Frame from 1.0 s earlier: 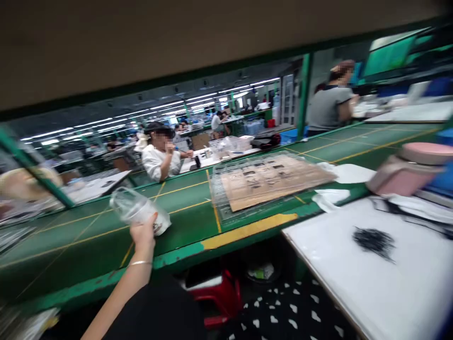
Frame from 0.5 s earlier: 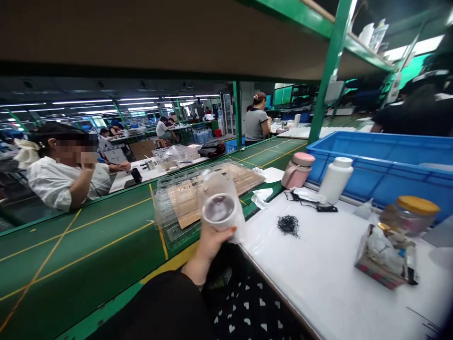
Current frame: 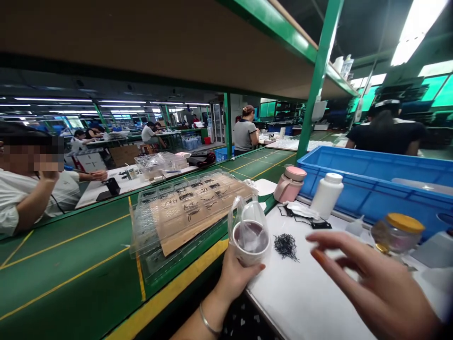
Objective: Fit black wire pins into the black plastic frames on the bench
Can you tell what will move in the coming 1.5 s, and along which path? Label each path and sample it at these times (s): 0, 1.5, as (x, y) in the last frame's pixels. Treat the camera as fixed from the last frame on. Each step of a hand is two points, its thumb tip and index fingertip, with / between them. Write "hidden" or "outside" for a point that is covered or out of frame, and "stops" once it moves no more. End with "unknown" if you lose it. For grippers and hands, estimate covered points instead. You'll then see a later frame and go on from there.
sealed drink cup in a clear plastic bag: (250, 244) (236, 273)
left hand: (265, 266)/(248, 235) outside

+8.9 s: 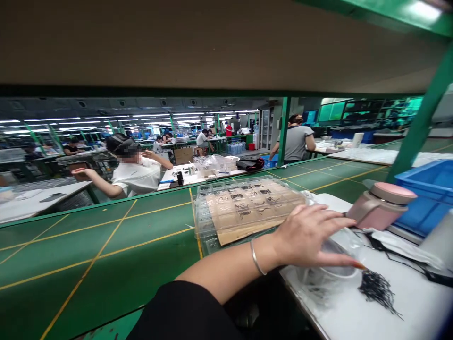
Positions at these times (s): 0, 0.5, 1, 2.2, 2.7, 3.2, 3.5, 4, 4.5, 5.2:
sealed drink cup in a clear plastic bag: (331, 272) (325, 260) (322, 256) (326, 259) (330, 255) (334, 264) (328, 263) (324, 262) (325, 261) (330, 265)
translucent plastic straw: hidden hidden (366, 198) hidden (403, 225) (440, 266) outside (409, 264) (389, 255) (358, 246)
left hand: (363, 274)/(357, 224) (338, 279)/(321, 222) (319, 255)/(312, 254) (312, 235)/(312, 234) (339, 286)/(356, 291) (331, 260)/(320, 256) (318, 241)/(311, 240) (302, 237)/(302, 235) (303, 243)/(299, 245) (294, 257)/(313, 232)

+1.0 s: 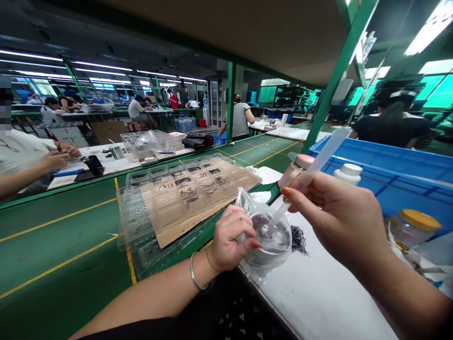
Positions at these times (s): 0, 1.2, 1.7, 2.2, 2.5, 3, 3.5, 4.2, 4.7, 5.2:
sealed drink cup in a clear plastic bag: (268, 244) (271, 242) (274, 239) (277, 245) (272, 244) (267, 241) (267, 236) (270, 235) (271, 237) (270, 239)
translucent plastic straw: (309, 176) hidden (339, 202) (371, 244) (373, 252) (329, 229) (314, 222) (291, 214) (317, 223) (335, 198)
left hand: (266, 246)/(258, 240) (258, 220)/(258, 218) (283, 272)/(296, 272) (275, 243)/(265, 240) (263, 224)/(257, 223) (248, 218)/(249, 216) (249, 222)/(246, 224) (242, 244)/(258, 212) (270, 268)/(272, 219) (272, 270)/(273, 222)

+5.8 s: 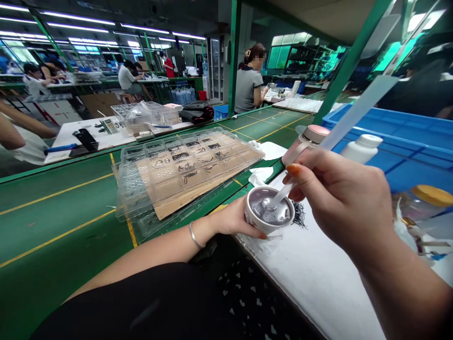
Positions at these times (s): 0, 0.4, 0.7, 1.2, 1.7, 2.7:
translucent plastic straw: (327, 144) (316, 148) (313, 152) (291, 169) (279, 181) (274, 198)
right hand: (290, 167)/(291, 176) (284, 171)/(287, 179) (281, 178)/(282, 185) (269, 194)/(276, 200) (283, 157)/(265, 147) (282, 186)/(262, 176)

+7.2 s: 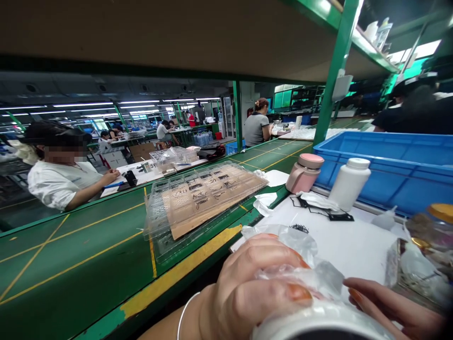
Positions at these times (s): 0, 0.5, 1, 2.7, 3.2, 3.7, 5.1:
sealed drink cup in a clear plastic bag: hidden (310, 291) (225, 264) (60, 269) (90, 258) (171, 256) outside
translucent plastic straw: hidden hidden (198, 219) outside (51, 228) (141, 213) hidden

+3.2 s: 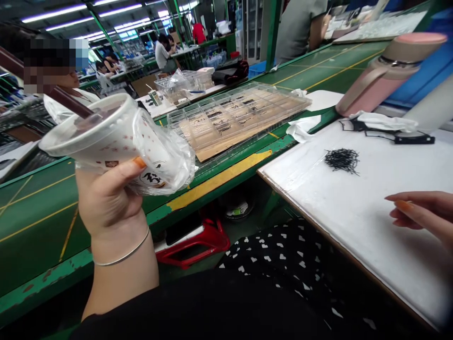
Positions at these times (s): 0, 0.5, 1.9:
sealed drink cup in a clear plastic bag: (119, 144) (211, 144) (387, 268)
translucent plastic straw: (42, 83) (159, 49) hidden
left hand: (149, 160)/(93, 113) (221, 166)/(205, 123) (370, 334)/(394, 230)

